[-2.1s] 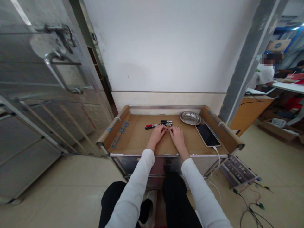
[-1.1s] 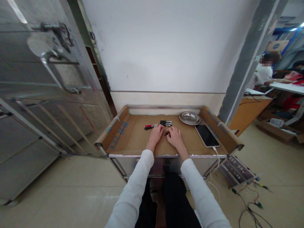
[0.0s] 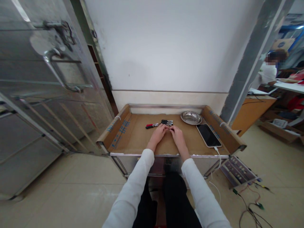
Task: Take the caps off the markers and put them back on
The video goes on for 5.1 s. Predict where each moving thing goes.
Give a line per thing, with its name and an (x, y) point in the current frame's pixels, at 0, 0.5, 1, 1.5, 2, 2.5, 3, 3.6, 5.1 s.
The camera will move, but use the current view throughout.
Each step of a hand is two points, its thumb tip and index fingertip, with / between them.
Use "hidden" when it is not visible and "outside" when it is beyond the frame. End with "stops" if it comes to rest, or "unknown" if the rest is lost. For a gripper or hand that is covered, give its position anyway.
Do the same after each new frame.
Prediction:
black-capped marker: (168, 125) (168, 126) (169, 129) (162, 123) (153, 126) (153, 126) stops
left hand: (167, 129)/(169, 129) (165, 127)/(168, 122) (168, 131)/(168, 130) (162, 125)/(162, 123) (154, 127)/(154, 127) (155, 128)/(155, 126) (163, 127)/(164, 127) (166, 127)/(165, 127) (167, 128)/(167, 129)
right hand: (171, 130)/(169, 130) (172, 129)/(168, 128) (175, 129)/(174, 128) (167, 133)/(168, 120) (166, 131)/(164, 124) (168, 127)/(164, 124) (171, 126)/(169, 124) (171, 127)/(170, 126) (170, 129)/(169, 128)

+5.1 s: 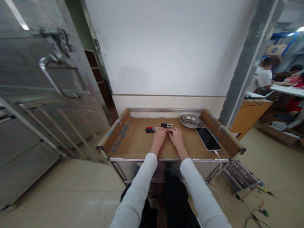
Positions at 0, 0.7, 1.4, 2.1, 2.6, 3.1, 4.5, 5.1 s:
black-capped marker: (167, 126) (170, 132) (166, 129) (154, 131) (154, 132) (153, 131) (151, 134) (151, 134)
left hand: (167, 132)/(167, 133) (169, 133)/(169, 130) (166, 131)/(167, 130) (155, 132)/(155, 131) (156, 133)/(155, 131) (156, 132)/(155, 131) (167, 131)/(165, 130) (167, 129)/(168, 124)
right hand: (170, 133)/(169, 132) (175, 130)/(173, 128) (172, 131)/(168, 123) (168, 134)/(166, 130) (168, 132)/(167, 130) (169, 129)/(166, 126) (171, 131)/(171, 130) (171, 131)/(171, 130)

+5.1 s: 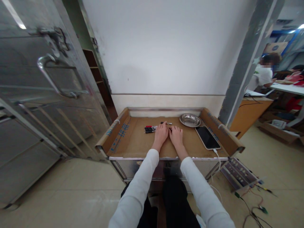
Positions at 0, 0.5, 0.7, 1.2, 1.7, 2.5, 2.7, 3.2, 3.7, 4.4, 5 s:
black-capped marker: (166, 123) (169, 126) (169, 126) (170, 128) (164, 128) (152, 133) stops
left hand: (166, 128)/(167, 123) (169, 129)/(168, 124) (170, 130)/(170, 126) (170, 130)/(169, 129) (167, 128)/(166, 127) (156, 133)/(154, 130) (157, 133)/(154, 130) (165, 135)/(169, 134) (165, 135)/(168, 135) (164, 134)/(168, 134) (155, 133)/(153, 129)
right hand: (171, 130)/(171, 129) (173, 127)/(172, 124) (173, 127)/(171, 124) (176, 129)/(173, 125) (169, 134)/(166, 121) (170, 134)/(169, 130) stops

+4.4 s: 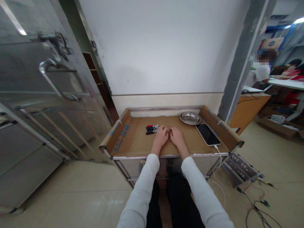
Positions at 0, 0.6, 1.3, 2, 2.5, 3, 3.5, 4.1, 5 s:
black-capped marker: (152, 134) (153, 132) (167, 128) (165, 127) (164, 128) (165, 128) (167, 128) stops
left hand: (166, 132)/(169, 132) (157, 132)/(154, 128) (168, 128)/(166, 124) (163, 125)/(162, 120) (161, 124)/(158, 120) (161, 126)/(162, 125) (163, 130)/(167, 129) stops

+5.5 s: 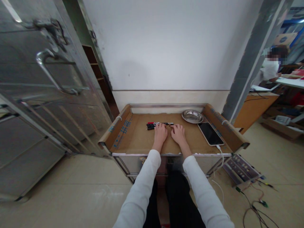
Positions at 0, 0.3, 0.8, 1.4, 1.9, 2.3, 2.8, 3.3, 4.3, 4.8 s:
black-capped marker: (152, 129) (153, 128) (166, 128) (167, 126) stops
left hand: (165, 129)/(166, 127) (163, 128)/(164, 126) (167, 130)/(168, 127) (168, 124)/(162, 120) (164, 122)/(161, 121) (160, 121)/(159, 120) (161, 122)/(160, 122) (161, 122)/(160, 123) (163, 126)/(166, 125) (166, 128)/(167, 129)

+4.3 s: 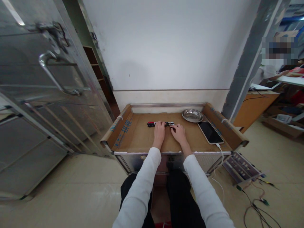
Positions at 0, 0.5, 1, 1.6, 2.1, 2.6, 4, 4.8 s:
black-capped marker: (152, 126) (152, 126) (152, 126) (152, 126) (154, 126) (154, 126) (165, 124) (169, 127)
left hand: (163, 126)/(166, 125) (167, 128)/(167, 129) (166, 126)/(165, 127) (161, 126)/(161, 125) (155, 128)/(152, 126) (152, 128)/(152, 126) (161, 122)/(160, 119) (165, 129)/(167, 129)

